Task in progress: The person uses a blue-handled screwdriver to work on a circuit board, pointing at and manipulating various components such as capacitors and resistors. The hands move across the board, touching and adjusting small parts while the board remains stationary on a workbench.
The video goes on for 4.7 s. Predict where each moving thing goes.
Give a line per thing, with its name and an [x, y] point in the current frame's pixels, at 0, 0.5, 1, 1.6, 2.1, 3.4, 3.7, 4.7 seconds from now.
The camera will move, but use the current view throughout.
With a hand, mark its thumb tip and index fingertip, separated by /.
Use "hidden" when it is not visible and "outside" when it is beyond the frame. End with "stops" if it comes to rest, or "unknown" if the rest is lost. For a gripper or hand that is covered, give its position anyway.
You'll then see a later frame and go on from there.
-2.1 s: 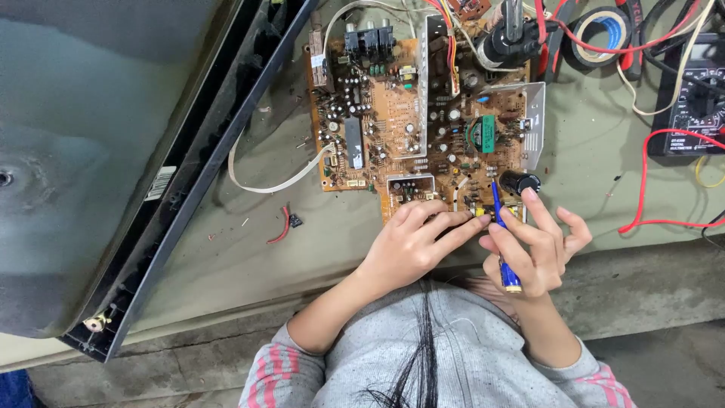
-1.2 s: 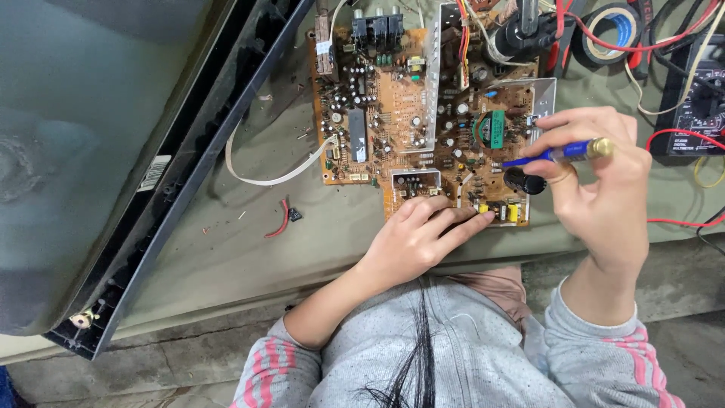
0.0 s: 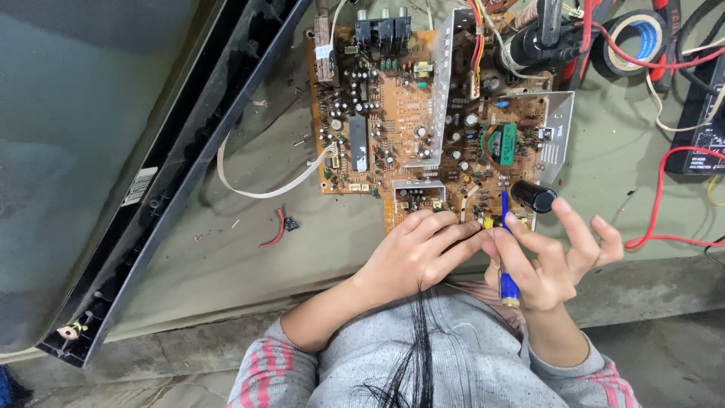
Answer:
blue-handled screwdriver: [507, 249] [553, 211] [566, 266] [536, 251] [530, 251] [555, 241] [559, 225] [527, 253]
left hand: [465, 251]/[483, 232] [465, 255]/[496, 228] [459, 251]/[489, 228] [466, 247]/[493, 221] [473, 246]/[503, 223] [472, 251]/[501, 223] stops
right hand: [486, 224]/[496, 228] [507, 204]/[529, 192] [539, 261]/[551, 245] [511, 250]/[523, 238] [512, 252]/[514, 244] [527, 220]/[533, 217] [523, 212]/[534, 208] [502, 252]/[511, 245]

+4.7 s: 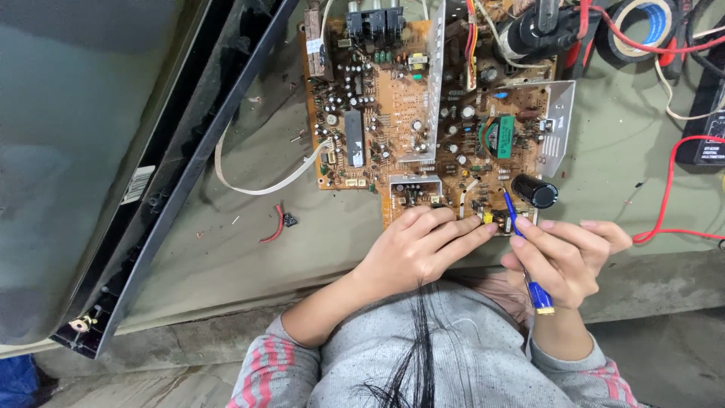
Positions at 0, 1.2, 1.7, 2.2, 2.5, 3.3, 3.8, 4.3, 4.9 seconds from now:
blue-handled screwdriver: [524, 249] [563, 209] [572, 266] [551, 247] [552, 247] [559, 258] [551, 236] [570, 206] [567, 206]
right hand: [499, 248]/[508, 242] [526, 200]/[538, 198] [548, 265]/[558, 248] [528, 247]/[536, 236] [527, 247]/[538, 236] [536, 257]/[548, 246] [522, 219]/[535, 216] [552, 207]/[561, 195] [550, 200]/[556, 194]

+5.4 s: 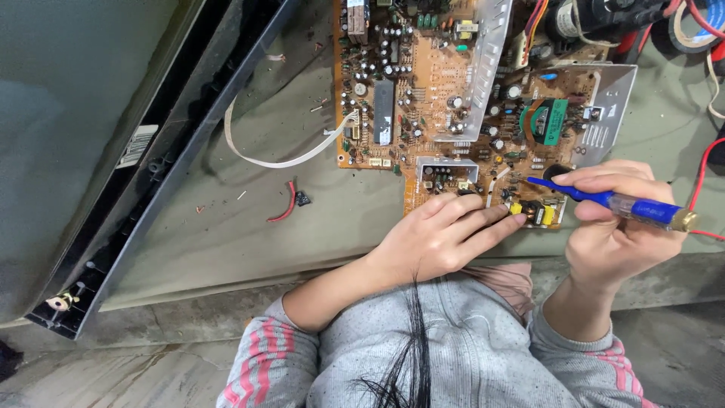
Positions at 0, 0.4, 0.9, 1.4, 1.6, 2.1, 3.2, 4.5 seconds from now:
blue-handled screwdriver: [605, 198] [606, 196] [618, 217] [610, 212] [658, 248] [569, 251] [520, 266] [523, 265]
left hand: [492, 237]/[522, 209] [492, 235]/[523, 208] [492, 236]/[525, 209] [492, 230]/[525, 208] [511, 232]/[516, 212] [498, 193]/[500, 182] [504, 183]/[510, 188] [511, 191]/[515, 180]
right hand: [580, 191]/[599, 186] [584, 181]/[599, 183] [597, 207]/[603, 203] [581, 198]/[592, 200] [660, 245]/[654, 232] [535, 219]/[543, 207] [501, 222]/[509, 217] [505, 223]/[510, 217]

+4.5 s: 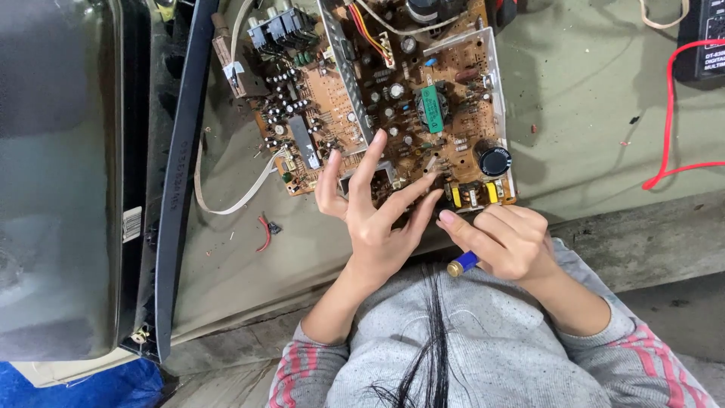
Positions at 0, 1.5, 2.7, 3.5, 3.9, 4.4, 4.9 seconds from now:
blue-handled screwdriver: [471, 260] [470, 261] [467, 260] [466, 258] [466, 258] [494, 247] [482, 245]
left hand: [438, 188]/[432, 180] [439, 185]/[435, 180] [434, 186]/[432, 179] [436, 186]/[429, 181] [433, 183]/[429, 176] [429, 183]/[422, 176] [424, 196]/[414, 185]
right hand: [450, 219]/[447, 213] [451, 219]/[448, 213] [449, 217]/[446, 213] [448, 215]/[445, 212] [446, 214]/[443, 211] [469, 205]/[461, 194] [465, 202]/[446, 181]

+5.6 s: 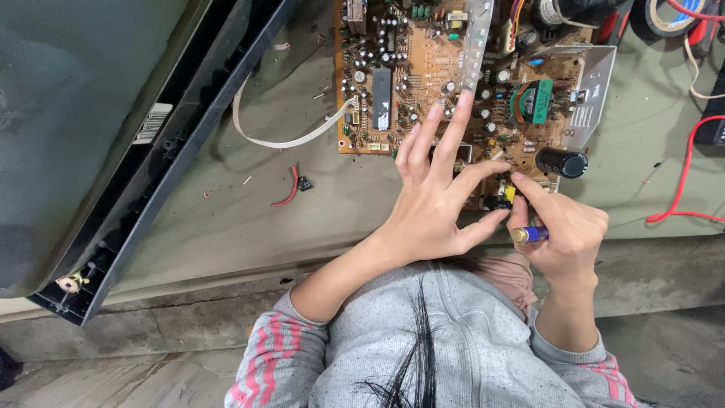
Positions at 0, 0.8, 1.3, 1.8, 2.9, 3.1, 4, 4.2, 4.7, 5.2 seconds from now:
blue-handled screwdriver: [537, 233] [537, 226] [535, 227] [543, 236] [551, 219] [549, 225] [496, 250] stops
left hand: [504, 207]/[505, 163] [505, 211]/[498, 164] [503, 208]/[493, 165] [476, 215]/[465, 182] [466, 209]/[454, 193] [466, 210]/[448, 199] [461, 215]/[451, 200] [462, 215]/[453, 202] [463, 214]/[453, 203] [459, 209]/[445, 203]
right hand: [526, 195]/[517, 174] [521, 198]/[523, 159] [520, 198]/[523, 162] [529, 198]/[528, 176] [522, 193]/[519, 177] [525, 191]/[520, 175] [482, 202]/[482, 195] [476, 205]/[482, 197] stops

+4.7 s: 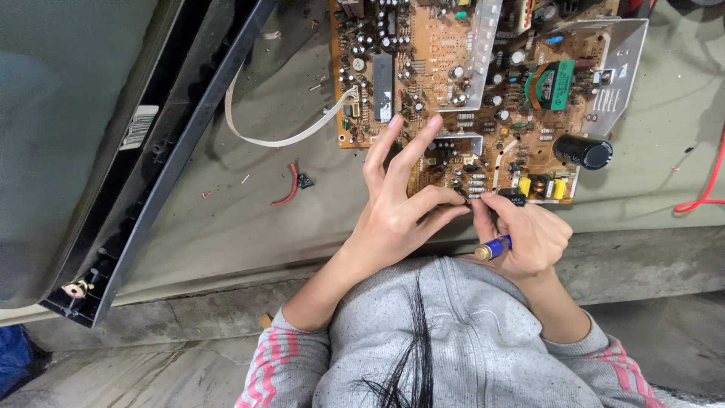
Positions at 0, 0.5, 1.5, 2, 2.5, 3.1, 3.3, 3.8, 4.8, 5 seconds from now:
blue-handled screwdriver: [500, 245] [502, 242] [514, 242] [534, 234] [526, 199] stops
left hand: [468, 210]/[457, 198] [463, 204]/[449, 198] [465, 206]/[463, 189] [461, 191]/[459, 181] [458, 190]/[457, 175] [456, 187]/[456, 181] [454, 190]/[458, 182] [453, 189]/[456, 181] [460, 183]/[456, 178] [459, 188]/[459, 178]
right hand: [483, 196]/[490, 193] [481, 196]/[488, 193] [491, 193]/[495, 189] [503, 191]/[507, 184] [492, 181]/[500, 167] [490, 177]/[508, 171] [491, 177]/[507, 171] [490, 176]/[505, 170] [488, 184]/[502, 172] [490, 184]/[503, 172]

